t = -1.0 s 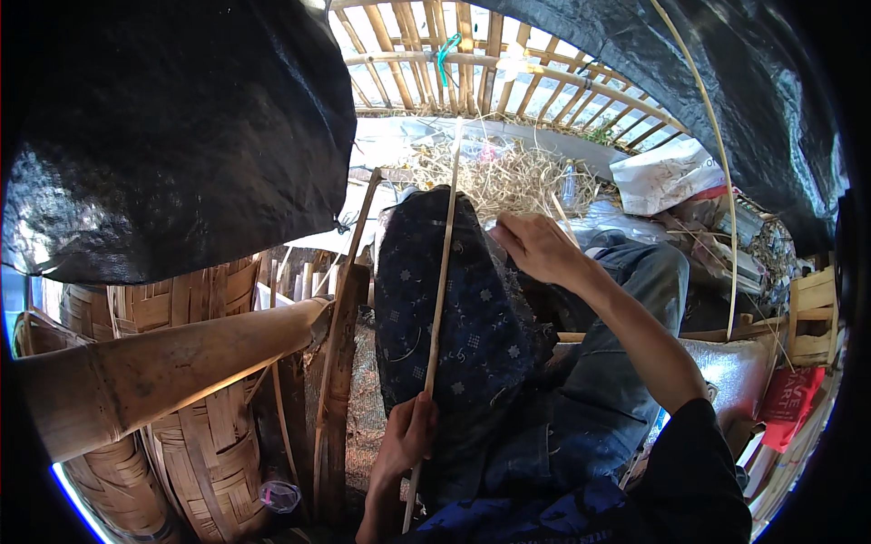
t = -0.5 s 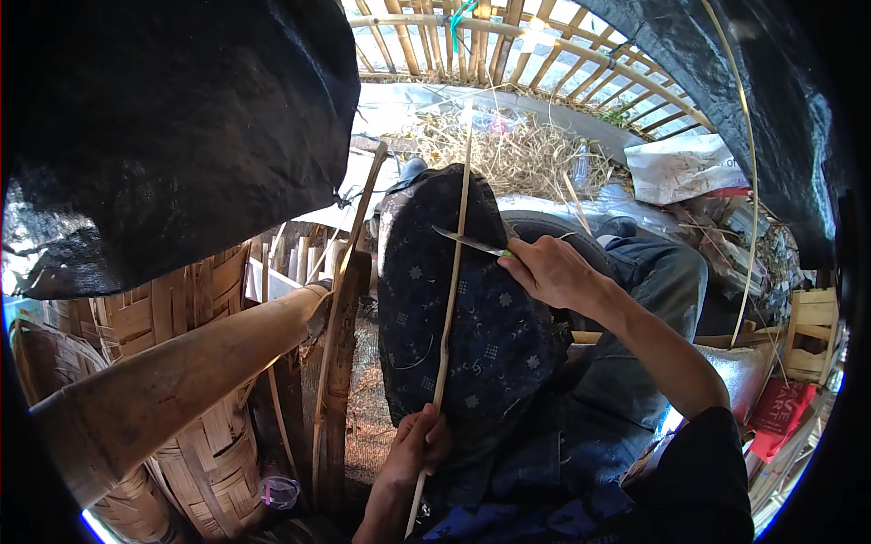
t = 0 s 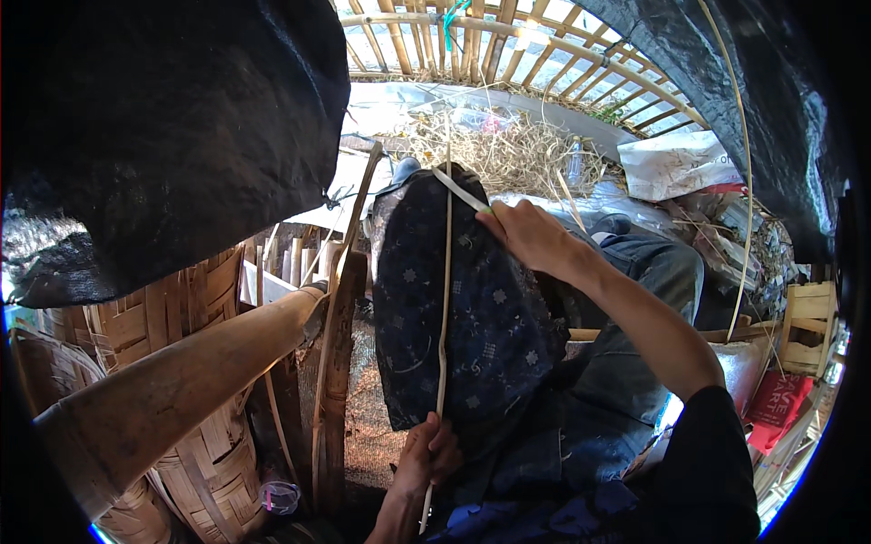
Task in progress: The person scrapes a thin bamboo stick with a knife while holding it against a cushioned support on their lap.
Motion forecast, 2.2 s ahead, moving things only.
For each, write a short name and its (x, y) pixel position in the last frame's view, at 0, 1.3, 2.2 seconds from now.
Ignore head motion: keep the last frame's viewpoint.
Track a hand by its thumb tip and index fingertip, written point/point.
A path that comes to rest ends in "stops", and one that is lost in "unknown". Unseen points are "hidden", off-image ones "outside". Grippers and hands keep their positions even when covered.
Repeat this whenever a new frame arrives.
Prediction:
thin bamboo stick: (445, 320) (471, 308) (474, 303)
knife with green handle: (478, 205) (526, 173) (542, 220)
left hand: (423, 408)/(433, 446) (456, 411)/(448, 428) (460, 403)/(452, 420)
right hand: (480, 216)/(503, 222) (529, 165)/(548, 185) (547, 217)/(579, 238)

